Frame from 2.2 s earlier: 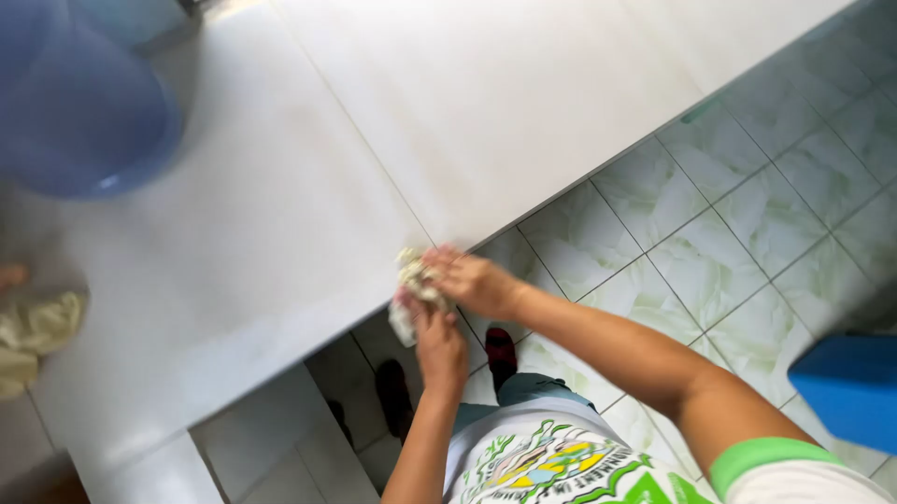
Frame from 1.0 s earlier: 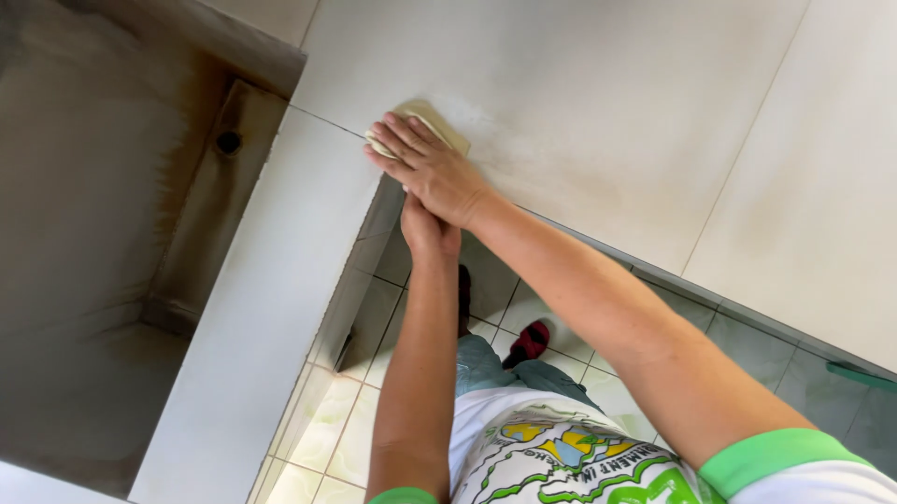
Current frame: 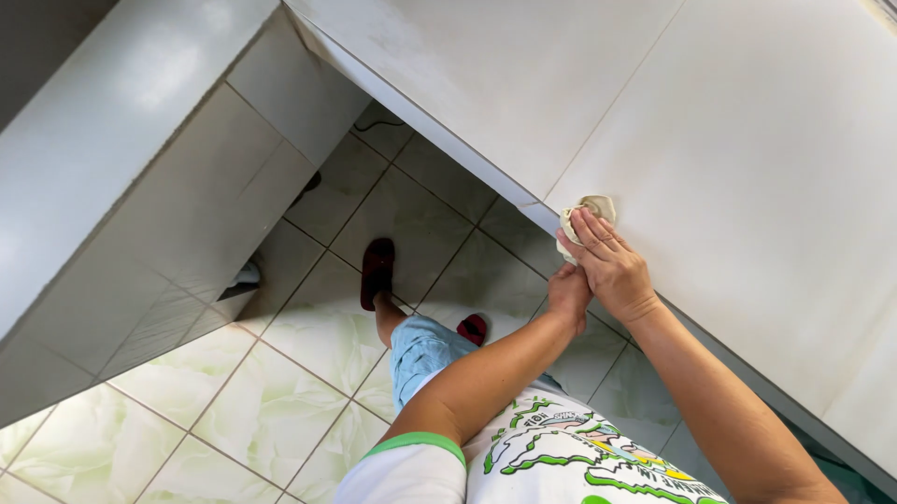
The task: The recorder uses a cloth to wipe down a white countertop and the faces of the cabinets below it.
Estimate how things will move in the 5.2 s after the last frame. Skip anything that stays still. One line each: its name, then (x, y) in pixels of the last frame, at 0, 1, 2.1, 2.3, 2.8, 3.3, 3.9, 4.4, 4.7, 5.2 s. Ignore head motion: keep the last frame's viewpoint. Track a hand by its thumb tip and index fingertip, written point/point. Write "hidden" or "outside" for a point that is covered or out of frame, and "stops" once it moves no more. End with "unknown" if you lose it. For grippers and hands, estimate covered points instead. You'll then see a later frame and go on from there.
beige cleaning cloth: (586, 221) (303, 20) (662, 304) (615, 267) (470, 156) (576, 235) (739, 362) (569, 230) (513, 182) (627, 281)
left hand: (581, 255)/(592, 261) (311, 50)/(329, 39) (643, 311)/(650, 312) (600, 270)/(608, 266) (478, 168)/(488, 163) (580, 243)/(587, 226) (723, 358)/(719, 352) (563, 233)/(570, 221) (516, 188)/(520, 175) (622, 280)/(622, 266)
right hand: (582, 249)/(559, 227) (301, 43)/(278, 37) (691, 339)/(671, 317) (642, 294)/(615, 274) (481, 178)/(475, 169) (598, 267)/(582, 250) (786, 400)/(768, 377) (601, 266)/(578, 243) (539, 214)/(515, 191) (671, 315)/(645, 298)

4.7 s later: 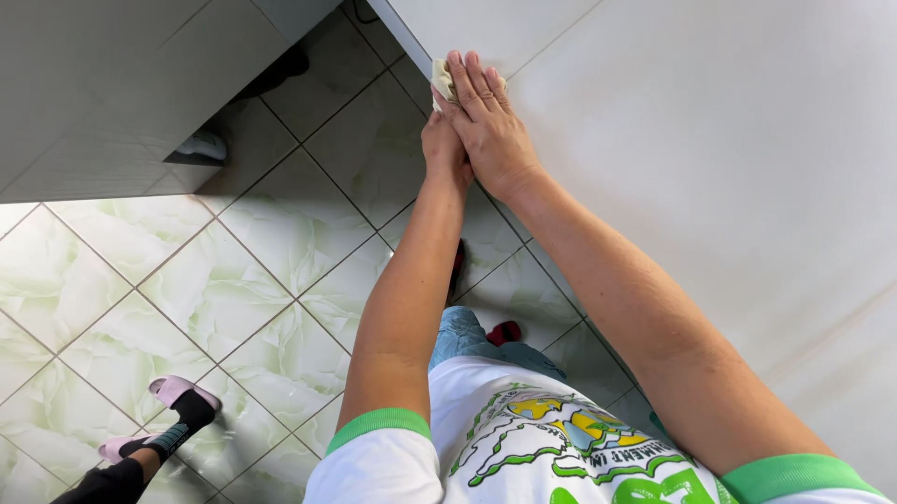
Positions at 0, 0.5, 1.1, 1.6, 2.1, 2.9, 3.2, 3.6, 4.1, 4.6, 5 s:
beige cleaning cloth: (444, 81) (546, 232) (685, 403) (567, 261) (503, 181) (707, 442) (733, 473) (655, 362) (584, 269) (660, 386) outside
left hand: (452, 93)/(465, 82) (548, 233)/(556, 220) (669, 391)/(672, 381) (571, 253)/(576, 245) (512, 184)/(515, 169) (685, 423)/(697, 411) (708, 446)/(713, 436) (640, 350)/(653, 339) (564, 271)/(582, 252) (649, 379)/(631, 351) (734, 486)/(732, 468)
right hand: (461, 125)/(434, 86) (573, 276)/(549, 250) (715, 454)/(700, 433) (597, 301)/(571, 280) (520, 209)/(504, 195) (738, 497)/(725, 482) outside (673, 412)/(662, 392) (601, 310)/(583, 293) (703, 438)/(684, 420) outside

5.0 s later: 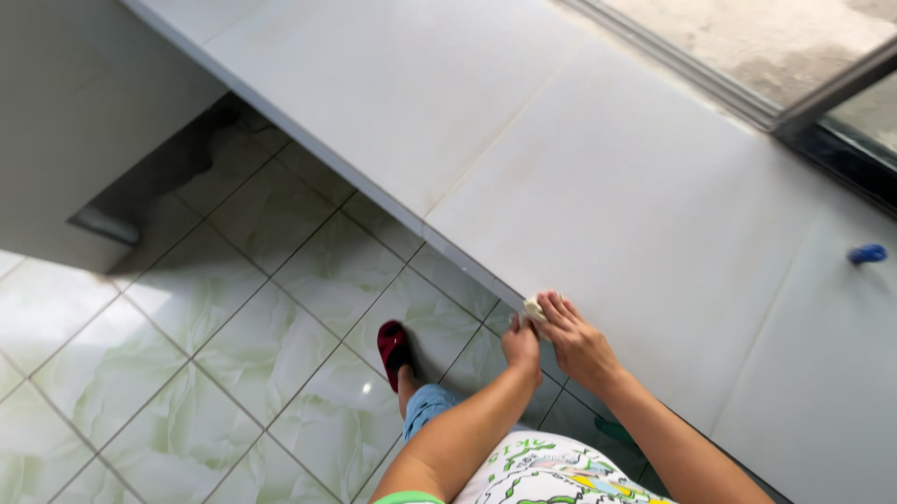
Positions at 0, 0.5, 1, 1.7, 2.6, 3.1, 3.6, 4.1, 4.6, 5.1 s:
beige cleaning cloth: (534, 309) (485, 274) (370, 196) (515, 296) (510, 294) (435, 249) (588, 375) (695, 456) (553, 334) (556, 343)
left hand: (524, 316)/(528, 310) (481, 295)/(497, 286) (379, 219)/(393, 198) (504, 300)/(526, 281) (514, 299)/(528, 283) (442, 248)/(445, 242) (597, 366)/(584, 352) (697, 444)/(695, 429) (545, 326)/(552, 312) (559, 336)/(556, 324)
right hand: (560, 335)/(537, 316) (497, 292)/(479, 261) (374, 210)/(372, 201) (531, 317)/(517, 303) (525, 318)/(517, 308) (452, 258)/(452, 264) (635, 395)/(615, 384) (753, 489)/(726, 481) (575, 350)/(561, 340) (589, 365)/(581, 365)

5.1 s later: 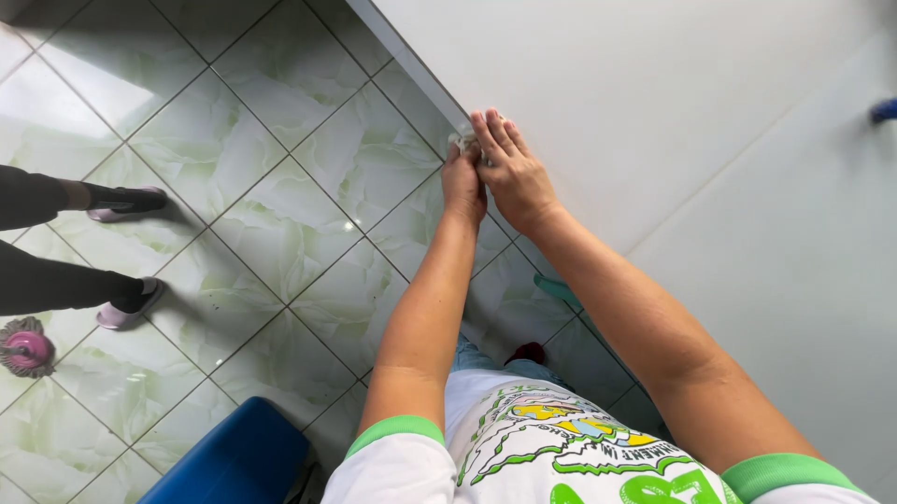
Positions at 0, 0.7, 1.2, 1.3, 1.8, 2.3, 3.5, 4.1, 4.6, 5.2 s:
beige cleaning cloth: (465, 141) (653, 368) (615, 298) (592, 271) (574, 260) (708, 413) (605, 281) (741, 457) (773, 498) (683, 391)
left hand: (475, 139)/(479, 127) (680, 372)/(655, 354) (588, 297)/(614, 285) (563, 274)/(595, 254) (568, 264)/(575, 246) (683, 395)/(682, 384) (576, 274)/(593, 260) (725, 447)/(728, 427) (747, 473)/(762, 468) (648, 374)/(662, 360)
right hand: (490, 167)/(483, 167) (716, 433)/(697, 415) (629, 320)/(612, 311) (603, 292)/(588, 282) (600, 288)/(584, 270) (756, 472)/(737, 456) (624, 306)/(602, 295) (786, 502)/(764, 484) outside (706, 425)/(690, 415)

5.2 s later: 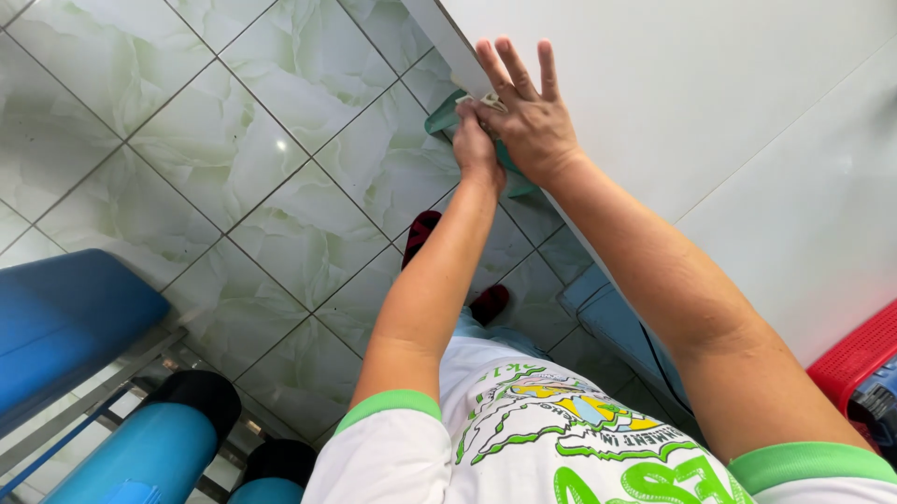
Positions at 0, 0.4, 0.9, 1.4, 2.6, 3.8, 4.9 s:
beige cleaning cloth: (485, 105) (550, 202) (662, 344) (629, 288) (712, 406) (671, 355) outside
left hand: (458, 104)/(484, 98) (544, 203)/(542, 192) (645, 332)/(656, 324) (598, 269)/(613, 267) (700, 395)/(691, 376) (662, 343)/(648, 321) outside
right hand: (489, 114)/(473, 105) (584, 230)/(567, 218) (692, 375)/(675, 360) (651, 318)/(624, 310) (755, 447)/(732, 428) (713, 394)/(693, 379) outside

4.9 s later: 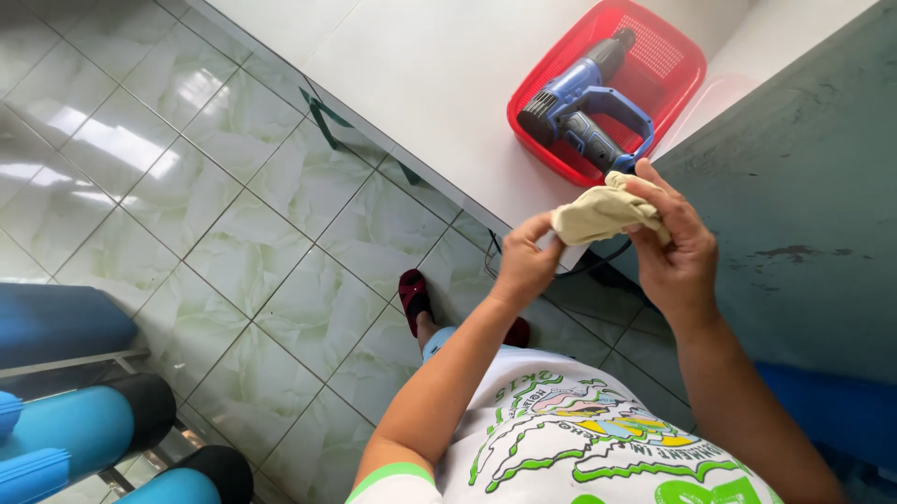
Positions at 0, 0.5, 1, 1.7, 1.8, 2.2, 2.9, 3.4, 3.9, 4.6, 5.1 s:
beige cleaning cloth: (605, 211) (514, 203) (484, 113) (472, 25) (471, 23) (416, 103) (430, 77) (400, 79) outside (398, 16) (349, 83)
left hand: (568, 234)/(569, 216) (529, 236)/(524, 204) (486, 139)/(497, 111) (458, 63)/(469, 28) (456, 62)/(468, 25) (384, 118)/(391, 97) (367, 60)/(349, 32) (383, 86)/(385, 56) outside (373, 24)/(390, 7) (331, 96)/(341, 67)
right hand: (628, 219)/(636, 185) (554, 245)/(546, 221) (495, 160)/(492, 126) (468, 65)/(470, 33) (467, 64)/(468, 30) (428, 138)/(408, 111) (483, 35)/outside (396, 98)/(403, 61) outside (384, 45)/(392, 15) (329, 109)/(340, 86)

